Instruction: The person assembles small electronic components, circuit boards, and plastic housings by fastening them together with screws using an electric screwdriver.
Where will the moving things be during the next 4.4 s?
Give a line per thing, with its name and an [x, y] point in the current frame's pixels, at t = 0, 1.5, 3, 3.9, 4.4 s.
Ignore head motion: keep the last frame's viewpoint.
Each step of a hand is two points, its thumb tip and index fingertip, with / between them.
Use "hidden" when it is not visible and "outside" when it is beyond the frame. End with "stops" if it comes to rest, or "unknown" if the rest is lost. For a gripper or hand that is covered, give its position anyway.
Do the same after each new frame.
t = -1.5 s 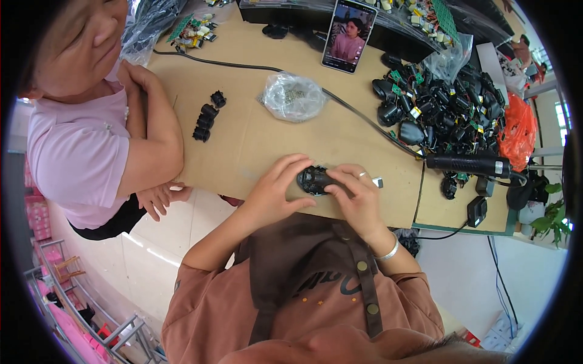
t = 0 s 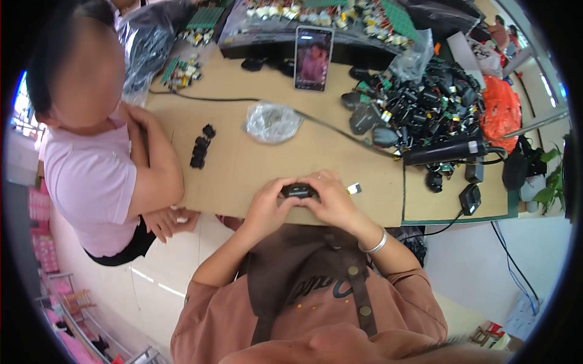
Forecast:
black electric screwdriver: [442, 152] [426, 145] [413, 188] [404, 195] [404, 198]
left hand: [296, 199]/[293, 182] [272, 128]/[272, 125] [324, 191]/[329, 187] [326, 199]/[330, 194] [325, 201]/[327, 196]
right hand: [302, 203]/[301, 184] [431, 148]/[431, 105] [423, 196]/[435, 153] [425, 210]/[432, 150] [426, 219]/[437, 152]

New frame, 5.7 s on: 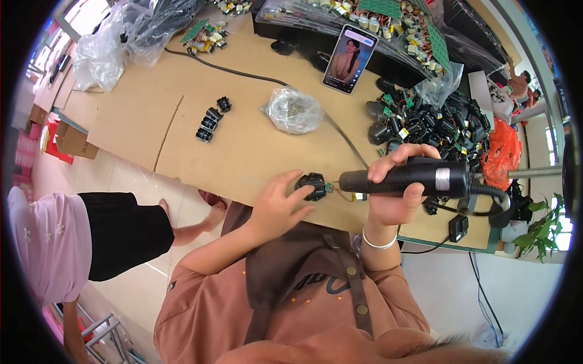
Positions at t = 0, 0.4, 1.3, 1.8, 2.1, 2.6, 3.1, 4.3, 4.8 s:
black electric screwdriver: [405, 179] [376, 179] [365, 176] [363, 174] [360, 173] [373, 170] [415, 184] [429, 190] [410, 203]
left hand: [308, 204]/[307, 188] [315, 207]/[314, 191] [318, 206]/[315, 192] [318, 206]/[315, 192] [318, 206]/[315, 192] [317, 205]/[315, 190] [349, 52]/[345, 36] [309, 174]/[300, 151] [324, 195]/[315, 177]
right hand: [418, 194]/[427, 143] [378, 191]/[392, 146] [370, 185]/[378, 149] [368, 180]/[372, 154] [356, 178]/[367, 157] [376, 173]/[379, 143] [429, 196]/[429, 158] [456, 208]/[449, 157] [448, 235]/[439, 172]

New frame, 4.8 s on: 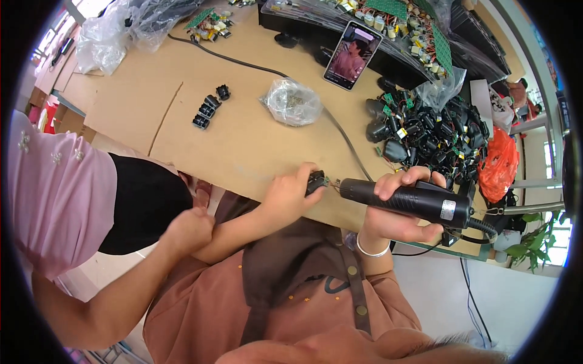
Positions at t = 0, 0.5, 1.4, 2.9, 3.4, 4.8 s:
black electric screwdriver: [406, 199] [391, 190] [387, 190] [384, 189] stops
right hand: [444, 234]/[437, 170] [412, 204]/[415, 162] [410, 205]/[420, 166] [401, 213]/[406, 171] [418, 226]/[417, 157] [415, 200]/[404, 172]

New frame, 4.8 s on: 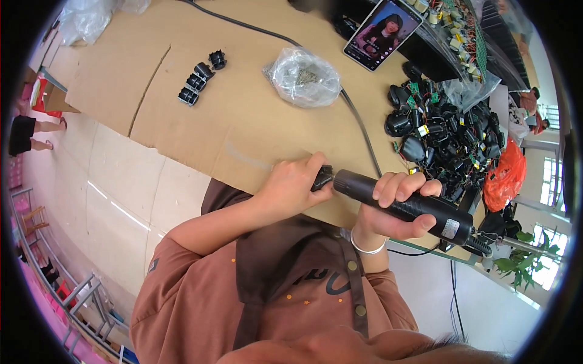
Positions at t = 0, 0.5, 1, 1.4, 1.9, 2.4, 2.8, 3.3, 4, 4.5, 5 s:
black electric screwdriver: [404, 204] [428, 219] [420, 212] [417, 207] [416, 211] [419, 214] [413, 207] [434, 199] [448, 215] [445, 232] [435, 232]
small black plastic clip: [218, 59] [218, 59] [218, 59] [233, 71] [262, 129] stops
tiny metal screw: hidden hidden hidden hidden hidden hidden hidden hidden [317, 158] [329, 176] [336, 186]
left hand: [326, 186]/[322, 166] [312, 184]/[310, 160] [201, 74]/[193, 61] [241, 84]/[237, 71] [262, 140]/[259, 120] [283, 78]/[287, 71] [311, 85]/[308, 80] [296, 107]/[299, 102] [312, 156]/[314, 149] [320, 171]/[323, 166] [325, 184]/[332, 183]
right hand: [434, 229]/[426, 191] [443, 229]/[451, 187] [438, 226]/[444, 186] [438, 216]/[440, 181] [435, 232]/[441, 184] [454, 263]/[457, 179] [452, 246]/[448, 161] [447, 213]/[455, 165] [459, 213]/[469, 179] [470, 248]/[484, 196] [463, 257]/[482, 199]

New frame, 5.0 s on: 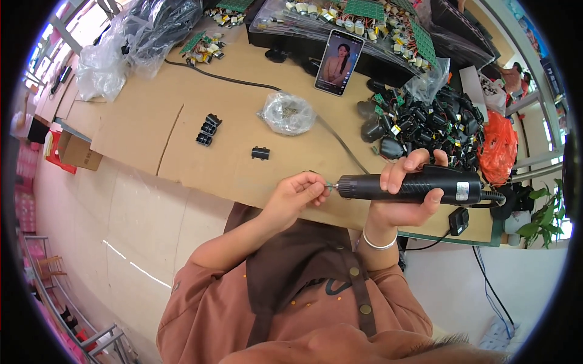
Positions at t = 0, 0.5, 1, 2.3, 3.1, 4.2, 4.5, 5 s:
black plastic housing with wired circuit board: [317, 182] hidden hidden [313, 185] [315, 185] [220, 112] [246, 50] [467, 117]
black electric screwdriver: [410, 187] [399, 191] [392, 193] [316, 176] [309, 176] [406, 181] [433, 169] [443, 200]
left hand: [319, 185]/[325, 185] [319, 181]/[325, 185] [317, 180]/[324, 187] [311, 202]/[311, 177] [312, 205]/[310, 182] [240, 131]/[220, 105] [253, 68]/[240, 41] [465, 132]/[470, 110]
right hand: [443, 198]/[442, 149] [439, 205]/[442, 152] [439, 210]/[443, 157] [351, 194]/[369, 147] [339, 197]/[351, 168] [419, 184]/[416, 148] [413, 188]/[420, 153] [395, 207]/[401, 165]

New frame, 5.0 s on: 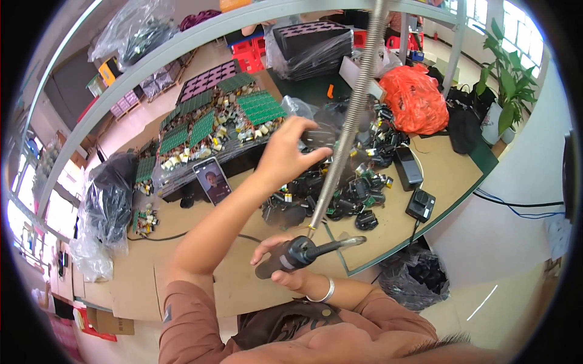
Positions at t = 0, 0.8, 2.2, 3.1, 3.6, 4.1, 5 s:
black electric screwdriver: [285, 258] [310, 219] hidden [335, 198] stops
white strip of small metal contacts: hidden hidden [21, 160] hidden [18, 174] stops
left hand: [325, 153]/[313, 130] [170, 194]/[174, 185] [37, 163]/[40, 160] [34, 180]/[31, 177] [33, 180]/[30, 177] [34, 179]/[30, 178] [33, 186]/[29, 186]
right hand: [273, 279]/[265, 243] [304, 218]/[324, 188] [118, 170]/[103, 165] [44, 172]/[35, 168] [46, 181]/[37, 171] [45, 182]/[38, 172] [45, 198]/[37, 190]

